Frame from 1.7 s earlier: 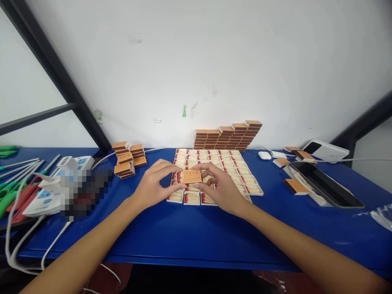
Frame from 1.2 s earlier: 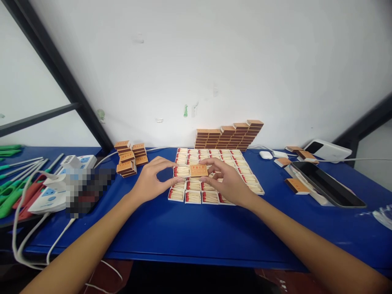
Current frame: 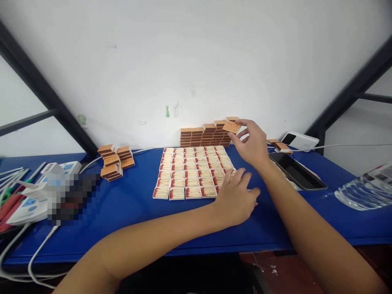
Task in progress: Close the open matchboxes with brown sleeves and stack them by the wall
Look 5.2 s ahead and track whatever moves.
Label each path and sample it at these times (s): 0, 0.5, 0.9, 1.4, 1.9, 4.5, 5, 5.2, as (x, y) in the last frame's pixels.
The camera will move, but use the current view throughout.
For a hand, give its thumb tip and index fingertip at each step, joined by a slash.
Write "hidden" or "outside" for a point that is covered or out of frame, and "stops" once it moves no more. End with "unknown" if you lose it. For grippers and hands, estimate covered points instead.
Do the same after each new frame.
brown matchbox sleeve: (232, 127) (232, 129) (224, 133) (194, 156) (195, 128) stops
tray of matches: (246, 197) (241, 194) (237, 191) (237, 191) (237, 191) (237, 191) hidden hidden
brown matchbox sleeve: (124, 150) (124, 150) (124, 150) (124, 150) (124, 150) (133, 168) (177, 162) (176, 164)
left hand: (255, 202)/(254, 193) (246, 195)/(246, 189) (223, 182)/(220, 167) (193, 165)/(194, 152) (193, 132)/(192, 128) (133, 176)/(132, 169) (179, 169)/(179, 159) (179, 170)/(180, 161)
right hand: (231, 135)/(234, 123) (231, 135)/(235, 125) (222, 139)/(226, 129) (195, 162)/(196, 153) (209, 149)/(209, 144) (203, 154)/(204, 156) (191, 157)/(195, 154) (185, 163)/(186, 164)

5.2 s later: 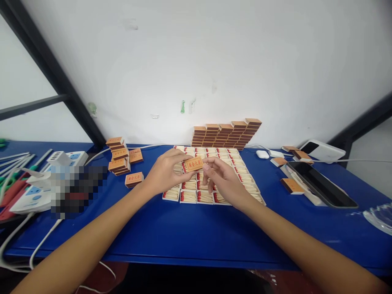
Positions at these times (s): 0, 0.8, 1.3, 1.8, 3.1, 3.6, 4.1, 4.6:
brown matchbox sleeve: (194, 164) (197, 165) (215, 155) (219, 150) (199, 125) stops
tray of matches: hidden (187, 166) (182, 158) (167, 147) stops
brown matchbox sleeve: (134, 178) (134, 178) (134, 178) (134, 178) (134, 178) (134, 178) (131, 179) (195, 169)
left hand: (193, 171)/(195, 161) (193, 171)/(192, 159) (184, 162)/(179, 153) (167, 152)/(166, 148) (196, 130)/(194, 127) (183, 139)/(180, 136) (134, 185)/(131, 181) (196, 175)/(197, 166)
right hand: (204, 164)/(201, 165) (208, 160)/(208, 165) (218, 153)/(224, 162) (223, 149)/(227, 156) (226, 145)/(226, 152) (225, 146)/(226, 153) (217, 152)/(220, 160) (203, 167)/(202, 162)

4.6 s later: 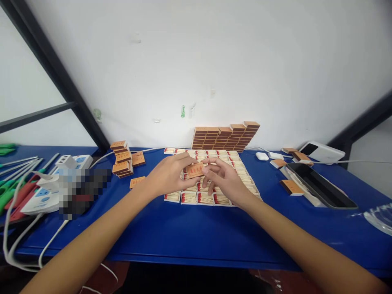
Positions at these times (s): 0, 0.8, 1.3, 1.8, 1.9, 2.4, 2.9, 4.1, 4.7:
brown matchbox sleeve: (196, 171) (201, 166) (213, 156) (212, 156) (212, 157) (203, 140) (202, 125) stops
tray of matches: hidden (189, 170) (164, 157) (168, 155) stops
brown matchbox sleeve: (137, 182) (137, 182) (137, 182) (137, 182) hidden hidden hidden (146, 180) (192, 165)
left hand: (197, 176)/(197, 168) (196, 176)/(194, 165) (164, 160)/(162, 154) (170, 157)/(167, 149) (177, 157)/(174, 146) (201, 147)/(200, 141) (199, 130)/(197, 126) (144, 184)/(142, 180) (190, 172)/(190, 163)
right hand: (203, 168)/(202, 164) (204, 165)/(206, 174) (217, 154)/(220, 165) (216, 154)/(218, 166) (215, 155)/(218, 166) (221, 150)/(220, 151) (220, 150)/(218, 155) (216, 156)/(215, 164) (216, 156)/(214, 158)

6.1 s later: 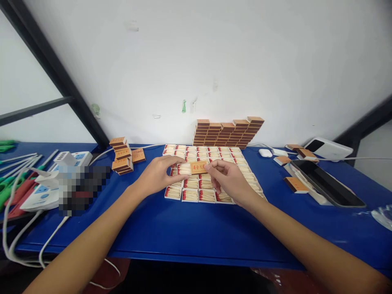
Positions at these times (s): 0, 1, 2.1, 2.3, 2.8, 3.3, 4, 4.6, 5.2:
brown matchbox sleeve: (199, 167) (206, 162) (204, 131) (202, 116) stops
tray of matches: (184, 169) (166, 158) stops
brown matchbox sleeve: hidden hidden hidden hidden hidden hidden (120, 165) (122, 169) (122, 181)
left hand: (188, 176)/(186, 164) (166, 161)/(166, 155) (202, 138)/(197, 132) (199, 122)/(195, 119) (202, 123)/(198, 112) (134, 162)/(130, 158) (126, 172)/(123, 163) (128, 177)/(125, 169) (123, 190)/(123, 182)
right hand: (203, 164)/(209, 173) (210, 158)/(215, 168) (220, 148)/(220, 159) (218, 149)/(220, 162) (216, 151)/(219, 163) (215, 153)/(219, 164) (212, 156)/(217, 167) stops

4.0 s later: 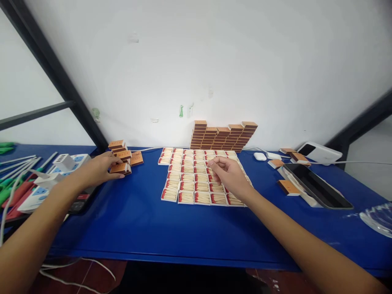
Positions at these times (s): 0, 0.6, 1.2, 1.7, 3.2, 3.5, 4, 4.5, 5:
brown matchbox sleeve: (119, 167) (120, 171) (120, 183) (123, 171) (207, 159) (204, 160) (202, 156) (201, 118) (202, 119)
left hand: (124, 174)/(122, 165) (126, 179)/(124, 171) (121, 192)/(121, 185) (124, 176)/(124, 167) (162, 173)/(162, 165) (165, 169)/(164, 161) (200, 161)/(199, 154) (199, 122)/(197, 119) (199, 122)/(199, 118)
right hand: (207, 160)/(212, 170) (206, 160)/(211, 170) (206, 160)/(212, 170) (207, 160)/(211, 170) (211, 156)/(216, 169) (209, 157)/(213, 169) (211, 155)/(209, 162) (216, 151)/(213, 158) (212, 152)/(213, 163)

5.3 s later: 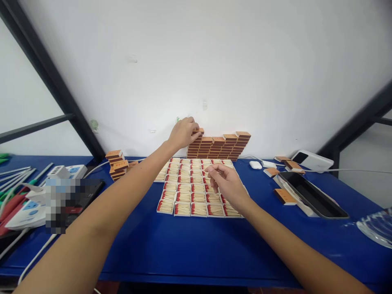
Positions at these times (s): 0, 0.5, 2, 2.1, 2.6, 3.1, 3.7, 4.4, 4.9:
brown matchbox sleeve: (116, 201) (116, 201) (196, 175) (200, 174) (202, 170) (199, 172) (194, 126) (197, 127) (198, 126)
tray of matches: hidden hidden (183, 178) (180, 177) (155, 186) stops
left hand: (199, 132)/(197, 133) (157, 167)/(155, 165) (187, 186)/(183, 173) (180, 185)/(176, 173) (157, 190)/(154, 183) (191, 182)/(189, 166) (193, 134)/(192, 132) (198, 130)/(192, 125) (178, 150)/(174, 147)
right hand: (206, 166)/(208, 174) (206, 168)/(209, 176) (202, 171)/(208, 183) (204, 169)/(210, 181) (207, 166)/(214, 178) (205, 168)/(211, 180) (211, 163)/(212, 170) stops

